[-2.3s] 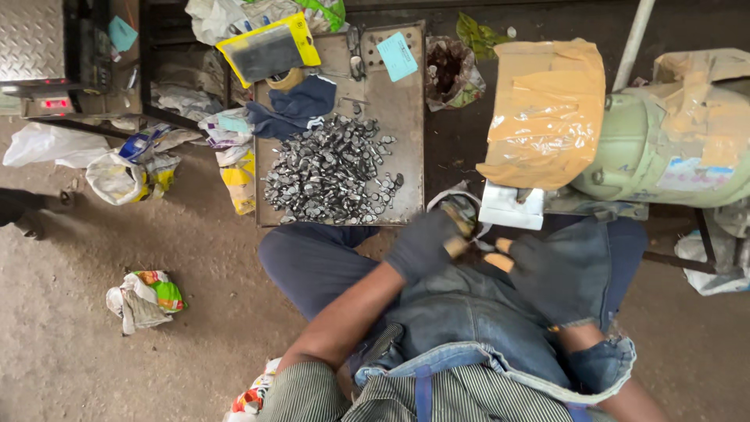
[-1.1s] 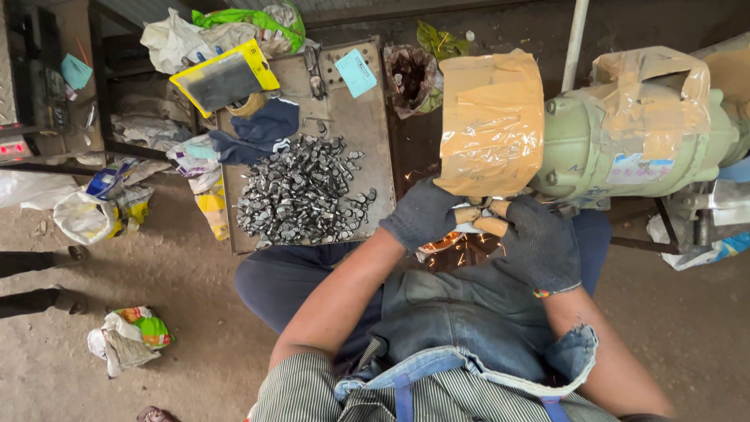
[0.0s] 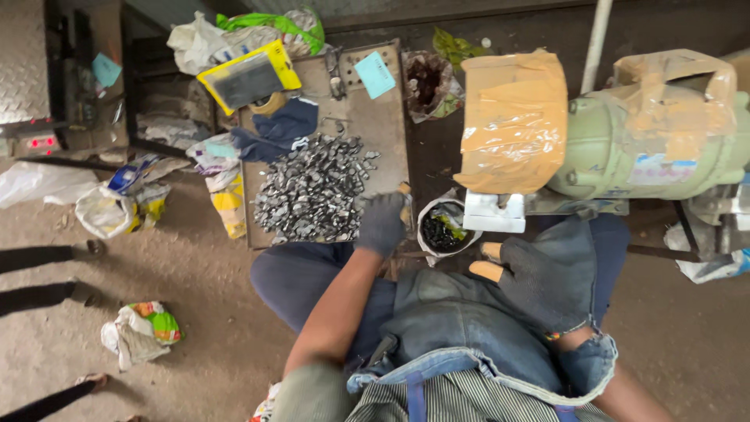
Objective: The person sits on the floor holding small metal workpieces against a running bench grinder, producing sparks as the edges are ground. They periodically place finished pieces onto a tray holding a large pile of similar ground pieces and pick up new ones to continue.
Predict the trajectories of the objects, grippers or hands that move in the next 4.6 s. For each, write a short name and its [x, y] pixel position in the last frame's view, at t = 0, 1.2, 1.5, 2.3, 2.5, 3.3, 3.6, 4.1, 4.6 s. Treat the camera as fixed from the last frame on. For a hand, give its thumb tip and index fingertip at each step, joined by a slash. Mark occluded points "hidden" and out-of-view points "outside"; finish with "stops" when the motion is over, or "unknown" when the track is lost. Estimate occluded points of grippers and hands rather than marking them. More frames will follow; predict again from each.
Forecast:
small metal workpiece: hidden hidden hidden [500, 217] [504, 212] [490, 253] hidden hidden hidden
small metal workpiece: hidden hidden hidden hidden hidden hidden hidden [476, 254] [502, 211]
left hand: [409, 214]/[407, 193] [484, 237]/[485, 219] [409, 217]/[402, 198] [483, 230]/[484, 205] [495, 217]/[494, 192] [471, 261]/[478, 249] [385, 205]/[388, 186] [474, 265]/[472, 220] [490, 213]/[488, 197]
right hand: [474, 268]/[483, 247] [500, 242]/[511, 227] [481, 266]/[489, 249] [502, 232]/[512, 213] [502, 224]/[513, 208] [493, 264]/[501, 245] [485, 265]/[490, 248] [482, 276]/[480, 249] [504, 226]/[502, 201]

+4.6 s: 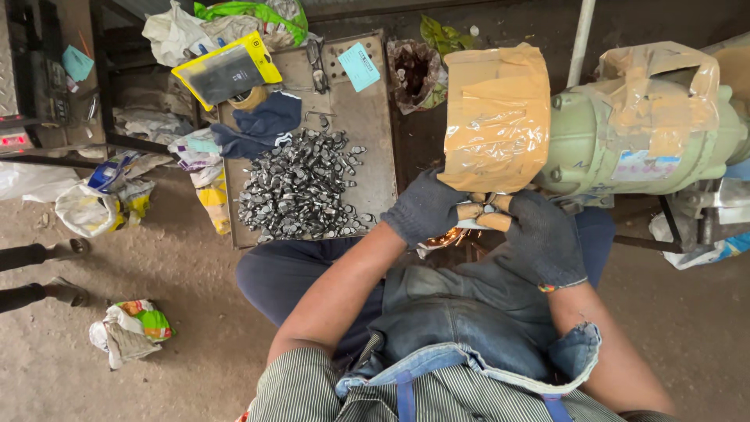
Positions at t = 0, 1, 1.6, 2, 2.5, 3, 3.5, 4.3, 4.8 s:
small metal workpiece: hidden hidden hidden hidden [466, 241] [488, 206] [481, 204] hidden hidden
left hand: [476, 210]/[474, 193] [378, 207]/[385, 192] [404, 213]/[398, 192] [367, 226]/[376, 218] [456, 251]/[462, 231] [479, 205]/[478, 186] [468, 208]/[465, 194] [415, 276]/[411, 260] [322, 340]/[320, 327]
right hand: [489, 224]/[487, 198] [468, 263]/[477, 245] [479, 266]/[489, 246] [469, 270]/[477, 251] [463, 261]/[471, 235] [484, 220]/[494, 199] [481, 219]/[486, 196] [489, 280]/[493, 264] [483, 289]/[489, 264]

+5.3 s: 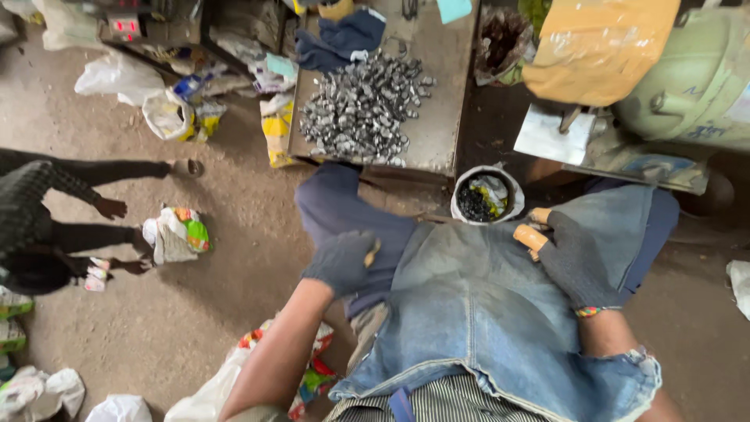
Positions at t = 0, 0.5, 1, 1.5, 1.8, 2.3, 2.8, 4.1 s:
handful of small metal workpieces: hidden hidden hidden hidden hidden [427, 131] [458, 259] hidden
left hand: [370, 255]/[374, 246] [412, 73]/[397, 43] [444, 106]/[437, 76] [447, 126]/[445, 115] [461, 105]/[452, 103] [422, 93]/[444, 102] [469, 223]/[503, 230] [533, 136]/[550, 125]
right hand: [519, 234]/[530, 219] [585, 222]/[613, 216] [576, 207]/[600, 200] [575, 212]/[597, 205] [577, 218]/[601, 213] [525, 221]/[546, 194] [464, 256]/[464, 235] [558, 147]/[571, 127]

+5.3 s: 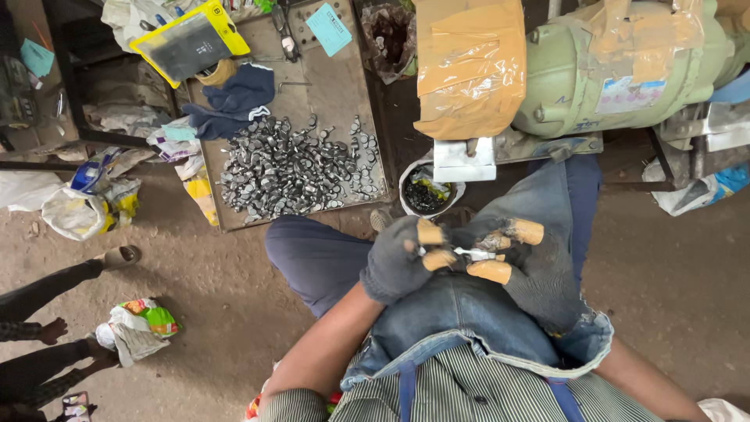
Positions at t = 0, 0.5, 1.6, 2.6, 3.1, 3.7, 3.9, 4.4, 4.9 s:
handful of small metal workpieces: [424, 250] [331, 239] [357, 233] [431, 219] hidden hidden hidden hidden hidden
small metal workpiece: [473, 253] [512, 230] [476, 232] hidden hidden hidden hidden hidden hidden
small metal workpiece: hidden hidden hidden hidden [451, 215] [476, 163] [473, 160] [466, 198] hidden
left hand: [455, 257]/[440, 234] [349, 229]/[346, 223] [373, 227]/[372, 221] [415, 208]/[437, 193] [438, 217]/[447, 211] [456, 166]/[449, 155] [459, 165]/[458, 152] [453, 202]/[451, 188] [414, 203]/[438, 198]
right hand: [479, 270]/[498, 227] [510, 248]/[544, 214] [482, 251]/[513, 214] [426, 235]/[426, 192] [449, 224]/[436, 211] [473, 177]/[483, 155] [472, 172]/[471, 150] [465, 212]/[472, 193] [429, 243]/[424, 203]

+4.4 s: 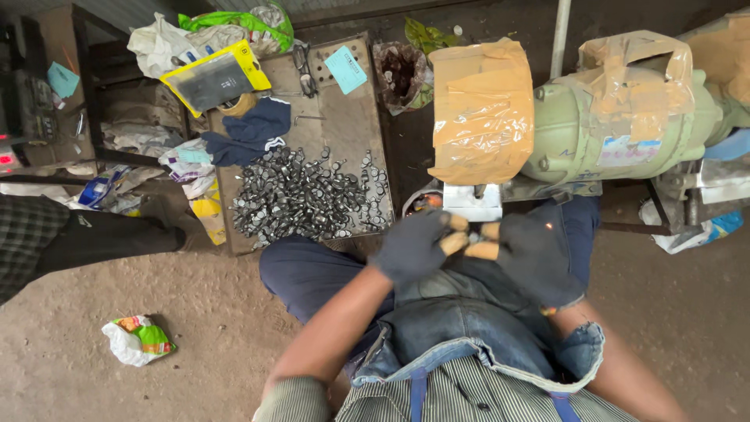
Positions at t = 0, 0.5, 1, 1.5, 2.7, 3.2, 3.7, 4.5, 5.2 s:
small metal workpiece: hidden [441, 263] [484, 214] [480, 201] hidden hidden hidden hidden hidden
left hand: [460, 240]/[458, 226] [423, 239]/[445, 234] [463, 217]/[449, 195] [465, 208]/[463, 193] [443, 226]/[443, 212] [473, 205]/[475, 176] [463, 209]/[462, 196] [430, 236]/[451, 227] [469, 266]/[473, 237]
right hand: [473, 250]/[479, 233] [438, 280]/[434, 241] [477, 225]/[490, 195] [485, 210]/[487, 190] [471, 243]/[477, 225] [479, 216]/[483, 193] [476, 213]/[483, 195] [448, 275]/[448, 240] [491, 253]/[485, 233]

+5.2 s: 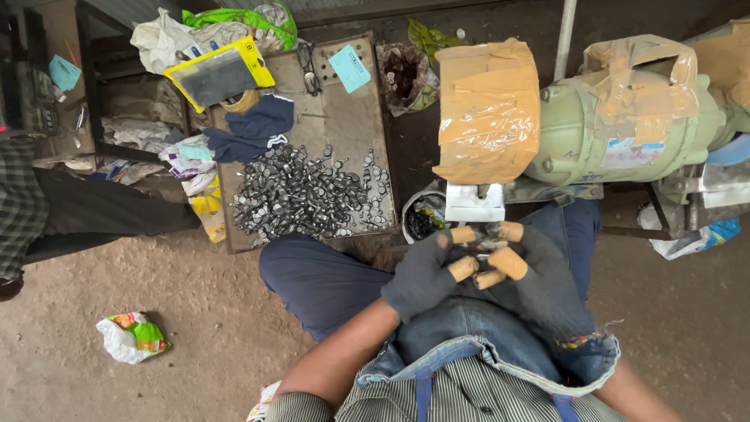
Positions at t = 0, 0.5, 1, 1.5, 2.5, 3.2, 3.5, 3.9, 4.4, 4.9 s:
small metal workpiece: [486, 245] [477, 206] [483, 201] [481, 239] hidden hidden hidden hidden hidden hidden
small metal workpiece: hidden hidden hidden hidden [478, 225] [481, 200] [482, 234] hidden hidden hidden
small metal workpiece: hidden hidden hidden hidden hidden hidden hidden hidden [445, 231] [483, 200]
left hand: [471, 266]/[475, 237] [466, 219]/[456, 201] [475, 206]/[474, 189] [461, 252]/[464, 235] [468, 237]/[471, 220] [471, 205]/[463, 190] [465, 238]/[465, 217] [367, 207]/[372, 198] [446, 236]/[443, 220] [471, 204]/[472, 188]
right hand: [493, 254]/[487, 233] [483, 229]/[490, 208] [484, 213]/[486, 191] [477, 252]/[488, 236] [484, 239]/[486, 221] [480, 213]/[489, 194] [478, 251]/[494, 239] [461, 259]/[467, 241] [458, 264]/[461, 235] [481, 215]/[484, 192]

